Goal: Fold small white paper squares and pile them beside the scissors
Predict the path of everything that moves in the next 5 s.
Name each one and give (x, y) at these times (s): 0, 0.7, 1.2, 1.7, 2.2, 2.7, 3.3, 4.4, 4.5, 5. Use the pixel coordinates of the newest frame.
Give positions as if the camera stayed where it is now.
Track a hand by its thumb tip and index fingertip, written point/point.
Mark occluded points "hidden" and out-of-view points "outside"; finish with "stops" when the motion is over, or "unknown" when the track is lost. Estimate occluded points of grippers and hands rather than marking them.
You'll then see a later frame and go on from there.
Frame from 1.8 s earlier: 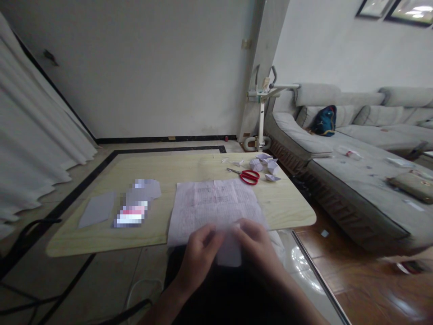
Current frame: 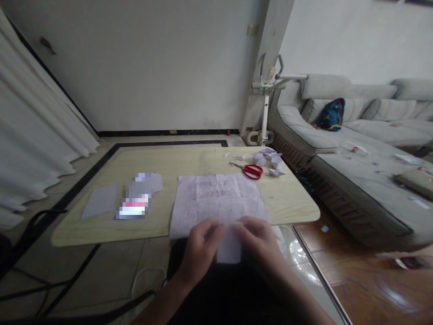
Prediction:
small white paper square: (229, 245) (229, 245) (229, 245) (228, 242) (226, 242) (227, 240) (226, 226) (230, 217) stops
left hand: (225, 224)/(222, 237) (225, 224)/(221, 239) (224, 225)/(224, 237) (222, 225)/(226, 233) (221, 225)/(224, 237) (221, 220)/(222, 232) (218, 219)/(216, 228) (227, 225)/(225, 238) (227, 224)/(224, 240) (228, 227)/(227, 235)

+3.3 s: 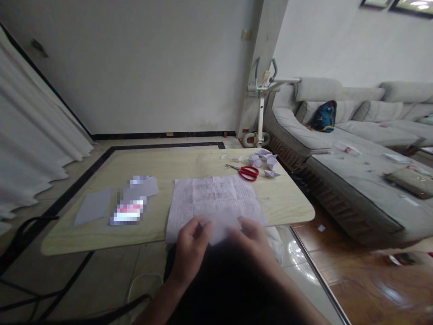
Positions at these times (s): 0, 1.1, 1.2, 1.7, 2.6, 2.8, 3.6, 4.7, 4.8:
small white paper square: (222, 228) (226, 219) (226, 219) (225, 221) (222, 222) (221, 223) (219, 216) (221, 214) (227, 216)
left hand: (214, 222)/(213, 230) (224, 227)/(222, 241) (223, 226)/(220, 242) (225, 229)/(223, 237) (217, 228)/(216, 247) (216, 228)/(216, 245) (215, 225)/(212, 247) (216, 220)/(218, 239) (224, 224)/(221, 246)
right hand: (228, 226)/(232, 237) (231, 223)/(230, 239) (231, 224)/(230, 240) (229, 224)/(228, 241) (228, 226)/(232, 242) (228, 225)/(236, 243) (225, 233)/(229, 250) (247, 217)/(248, 229) (234, 224)/(232, 233)

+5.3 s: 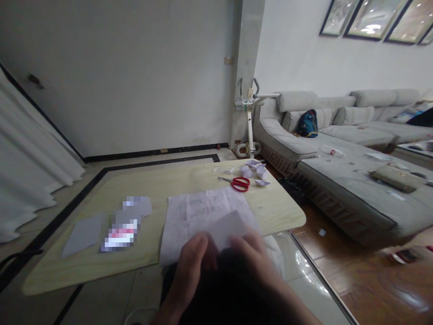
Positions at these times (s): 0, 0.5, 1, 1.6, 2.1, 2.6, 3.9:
small white paper square: (227, 231) (220, 244) (218, 262) (220, 269) stops
left hand: (207, 237)/(214, 244) (211, 244)/(209, 252) (211, 244)/(207, 258) (214, 247)/(208, 267) (215, 246)/(209, 267) (215, 246)/(213, 263) (215, 246)/(216, 260)
right hand: (233, 237)/(233, 245) (226, 238)/(236, 252) (225, 243)/(235, 258) (222, 246)/(233, 263) (222, 245)/(234, 262) (219, 249)/(235, 266) (218, 250)/(233, 269)

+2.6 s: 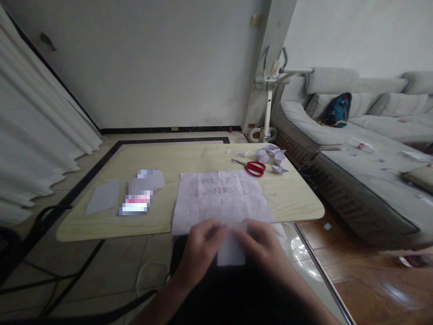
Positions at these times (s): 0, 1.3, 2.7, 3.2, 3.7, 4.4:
small white paper square: (231, 246) (230, 248) (230, 247) (229, 244) (228, 242) (221, 234)
left hand: (227, 225)/(224, 240) (227, 225)/(227, 237) (226, 227)/(227, 238) (225, 228)/(229, 238) (222, 227)/(225, 239) (213, 218)/(216, 228)
right hand: (232, 228)/(247, 246) (232, 229)/(245, 249) (231, 230)/(234, 237) (235, 229)/(235, 236) (237, 231)/(244, 239) (249, 213)/(252, 218)

